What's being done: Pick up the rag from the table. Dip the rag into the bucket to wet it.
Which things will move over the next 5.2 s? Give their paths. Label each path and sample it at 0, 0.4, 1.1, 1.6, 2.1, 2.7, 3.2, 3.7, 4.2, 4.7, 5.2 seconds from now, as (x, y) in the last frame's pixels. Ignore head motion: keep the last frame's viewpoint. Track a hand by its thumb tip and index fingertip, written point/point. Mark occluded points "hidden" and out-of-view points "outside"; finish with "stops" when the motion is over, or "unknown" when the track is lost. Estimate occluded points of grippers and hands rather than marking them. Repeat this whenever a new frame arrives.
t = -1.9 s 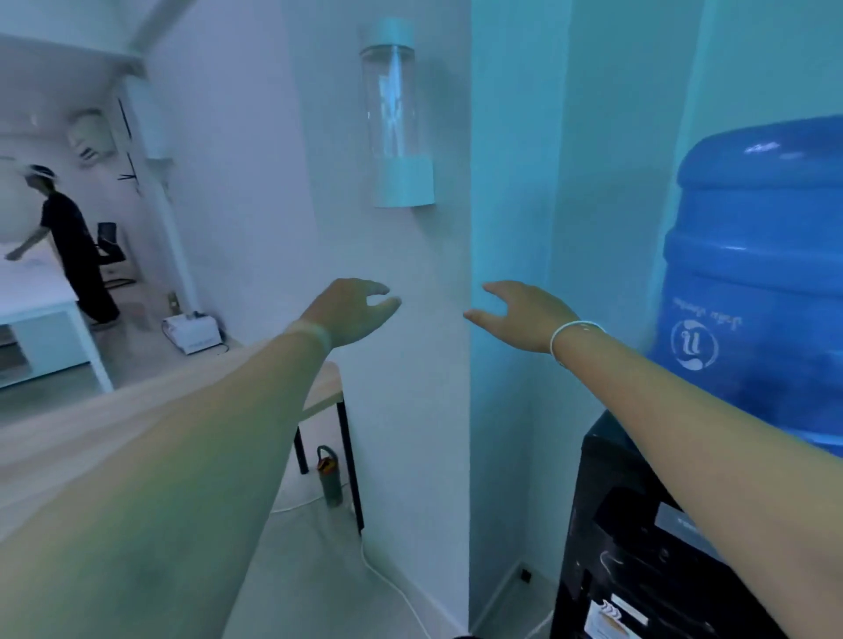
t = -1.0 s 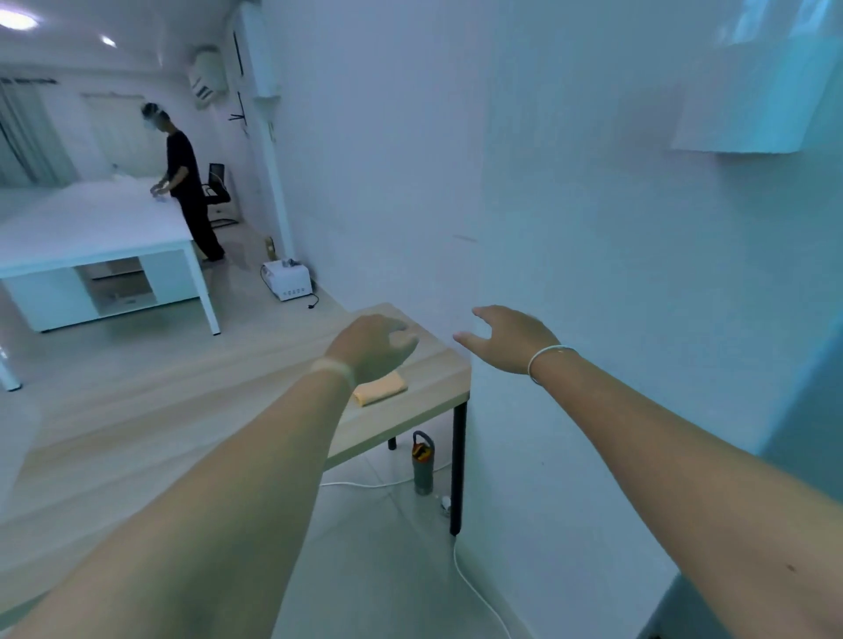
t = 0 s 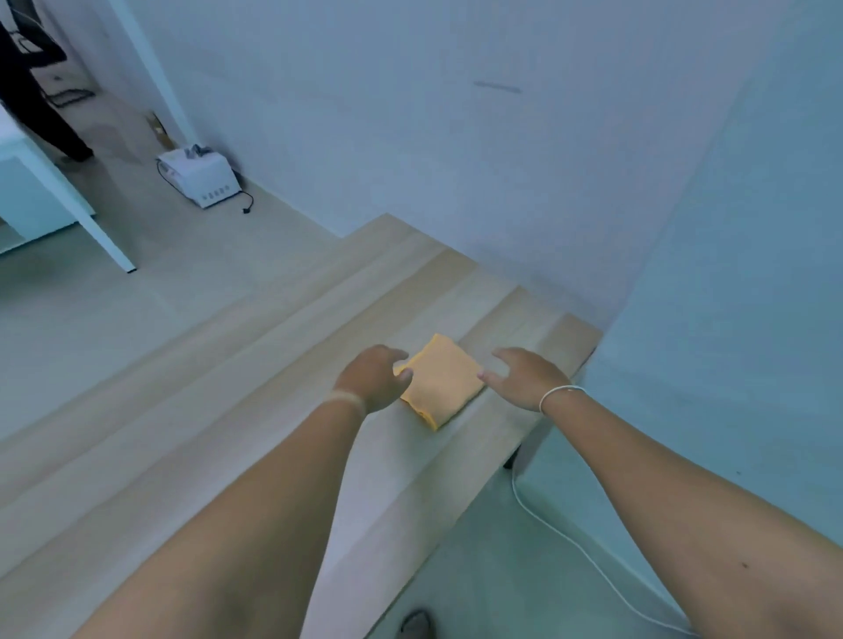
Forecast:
orange rag: (440, 379) (446, 385) (489, 381) outside outside outside outside outside outside outside outside
left hand: (409, 367)/(404, 352) (429, 358)/(431, 349) (492, 343)/(490, 343) outside outside outside outside outside outside outside outside
right hand: (476, 370)/(493, 349) (481, 381)/(497, 373) (523, 393)/(539, 396) outside outside outside outside outside outside outside outside

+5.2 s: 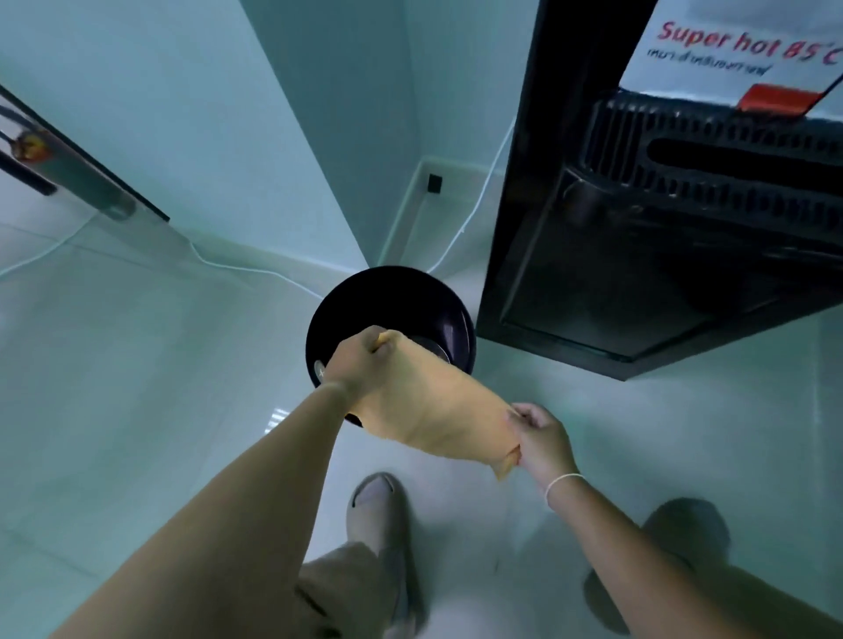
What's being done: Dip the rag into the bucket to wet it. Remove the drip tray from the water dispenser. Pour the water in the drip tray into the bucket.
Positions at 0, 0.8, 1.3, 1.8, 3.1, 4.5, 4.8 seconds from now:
black drip tray: (718, 213) (718, 213) (752, 216) (714, 227) (355, 341) (380, 364) (374, 361)
black slotted drip tray grille: (731, 165) (731, 165) (783, 173) (747, 183) (344, 320) (396, 367) (408, 359)
left hand: (387, 340)/(398, 340) (468, 241)/(463, 220) (654, 123)/(590, 119) (585, 151)/(619, 176) (229, 325)/(251, 330) (382, 404)/(372, 323) (370, 399)/(355, 327)
right hand: (507, 416)/(503, 415) (657, 353)/(644, 345) outside outside (441, 354)/(444, 351) (366, 349)/(369, 341) (388, 346)/(397, 322)

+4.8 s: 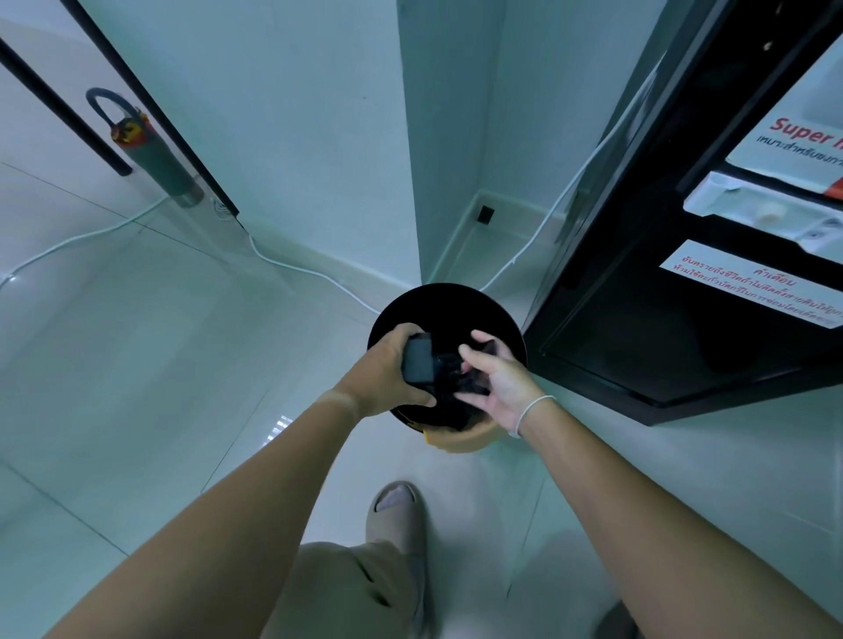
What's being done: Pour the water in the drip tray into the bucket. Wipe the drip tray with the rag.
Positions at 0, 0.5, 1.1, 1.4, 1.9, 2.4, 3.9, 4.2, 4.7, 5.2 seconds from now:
orange rag: (461, 436) (461, 436) (461, 436) (461, 436) (461, 436) (461, 436) (373, 393) (431, 368) (426, 339) (423, 313)
black drip tray: (432, 368) (424, 368) (418, 371) (410, 366) (402, 367) (402, 369) (360, 387) (378, 360) (383, 350) (383, 343)
black slotted drip tray grille: (474, 369) (491, 368) (480, 341) (483, 319) (479, 319) (487, 325) stops
left hand: (435, 401)/(427, 333) (437, 375)/(395, 328) (433, 360)/(387, 332) (426, 349)/(385, 330) (411, 347)/(373, 332) (412, 345)/(374, 331) (347, 355)/(329, 386) (325, 337)/(332, 348) (342, 319)/(346, 336) (328, 282)/(348, 327)
right hand: (457, 354)/(463, 334) (493, 352)/(478, 338) (510, 403)/(488, 354) (521, 381)/(498, 334) (529, 381)/(502, 336) (497, 387)/(484, 359) (364, 395)/(361, 352) (430, 348)/(431, 315) (410, 341)/(403, 303) (405, 321)/(396, 286)

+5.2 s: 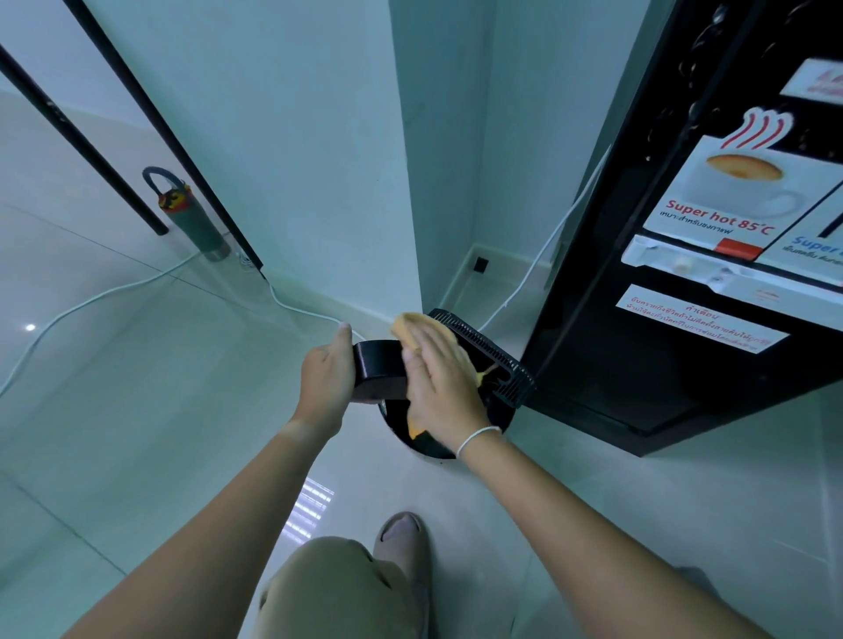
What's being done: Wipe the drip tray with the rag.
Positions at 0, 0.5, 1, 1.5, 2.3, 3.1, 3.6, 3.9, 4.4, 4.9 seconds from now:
orange rag: (424, 345) (496, 374) (426, 362) (464, 383) (475, 345) (463, 343) (460, 385) (469, 367) (465, 373) (457, 380)
black drip tray: (391, 370) (409, 363) (415, 325) (437, 356) (438, 367) (441, 371) (417, 338) (434, 357) (441, 374) (428, 360)
left hand: (349, 320)/(364, 355) (323, 317)/(351, 340) (360, 351)/(381, 339) (396, 341)/(382, 387) (414, 338)/(453, 360) (434, 341)/(468, 367) (407, 314)/(413, 299) (426, 329)/(418, 310) (427, 348)/(422, 323) (414, 337)/(427, 322)
right hand: (409, 348)/(402, 322) (508, 340)/(488, 330) (429, 351)/(438, 314) (451, 305)/(454, 338) (461, 366)/(463, 332) (457, 324)/(446, 306) (461, 360)/(448, 329) (488, 319)/(457, 325) (457, 325)/(472, 323) (444, 336)/(448, 329)

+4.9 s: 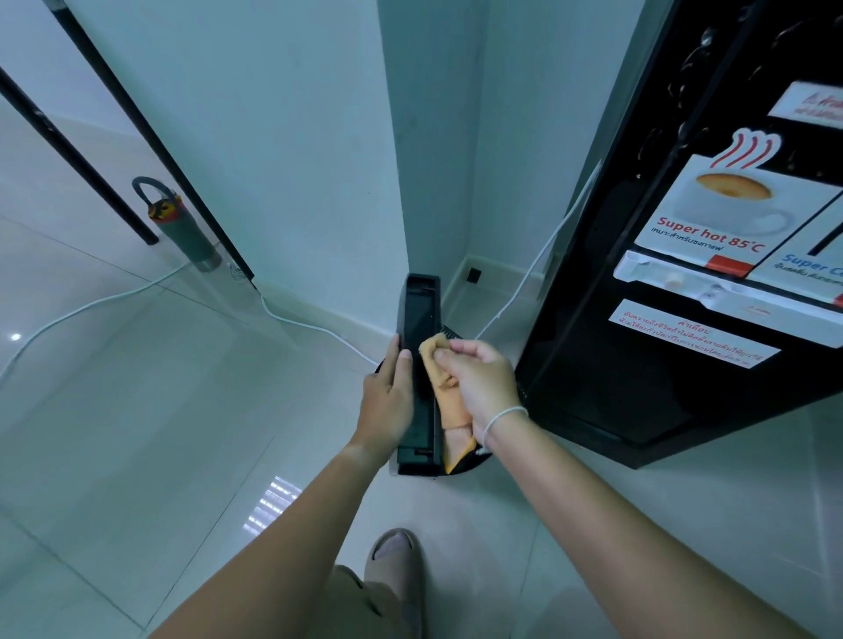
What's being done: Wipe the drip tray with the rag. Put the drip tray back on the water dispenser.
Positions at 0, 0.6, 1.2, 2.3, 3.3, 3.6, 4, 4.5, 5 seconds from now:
orange rag: (449, 398) (460, 357) (450, 408) (437, 421) (513, 337) (524, 365) (551, 386) (589, 417) (636, 453)
black drip tray: (420, 375) (432, 388) (394, 369) (427, 378) (432, 395) hidden hidden hidden (555, 348)
left hand: (405, 353)/(419, 337) (419, 358)/(433, 341) (382, 342)/(414, 363) (417, 356)/(439, 380) (426, 367)/(451, 361) unknown
right hand: (436, 352)/(440, 344) (450, 312)/(452, 303) (436, 370)/(426, 359) (447, 415)/(443, 422) (527, 324)/(525, 322) (539, 341)/(524, 312) unknown

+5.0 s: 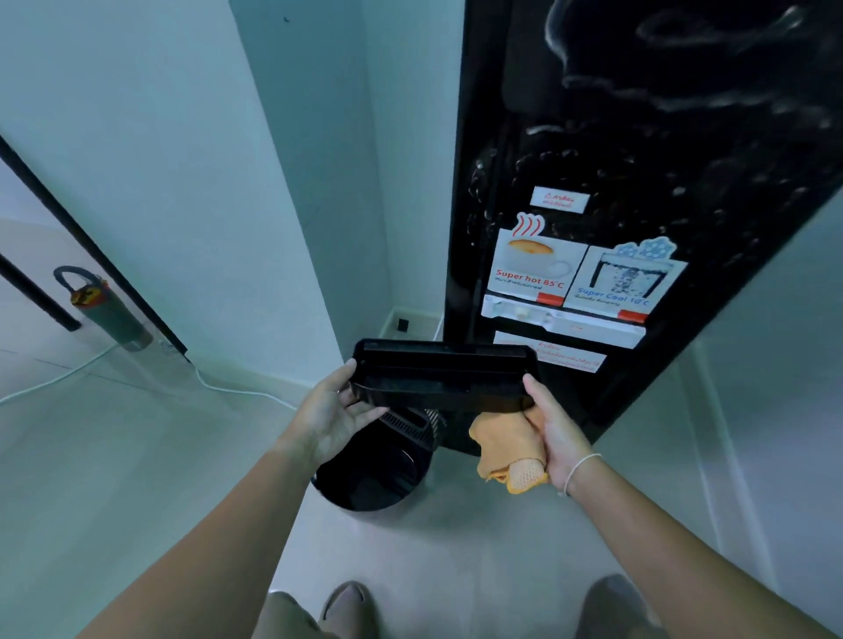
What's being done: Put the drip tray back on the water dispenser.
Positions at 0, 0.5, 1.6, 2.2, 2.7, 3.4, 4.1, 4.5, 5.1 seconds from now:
orange rag: (510, 449) (634, 421) (615, 440) (493, 495) (457, 467) (397, 416) (434, 428) (416, 364) (410, 359)
black drip tray: (444, 375) (571, 329) (568, 343) stops
black slotted drip tray grille: (410, 423) (410, 423) (410, 423) (410, 423) (395, 405) (377, 374) (368, 388) (391, 429) (392, 421)
left hand: (359, 366)/(376, 371) (479, 302)/(496, 310) (459, 318)/(457, 341) (384, 422)/(379, 428) (403, 421)/(407, 416) (377, 397)/(393, 388) (358, 404)/(379, 398) (370, 432)/(391, 434) (374, 424)/(390, 428)
right hand: (516, 378)/(492, 396) (674, 341)/(617, 371) (671, 367)/(598, 400) (484, 449)/(479, 453) (451, 451)/(449, 433) (409, 424)/(386, 407) (438, 403)/(430, 401) (426, 355)/(407, 339) (423, 357)/(400, 340)

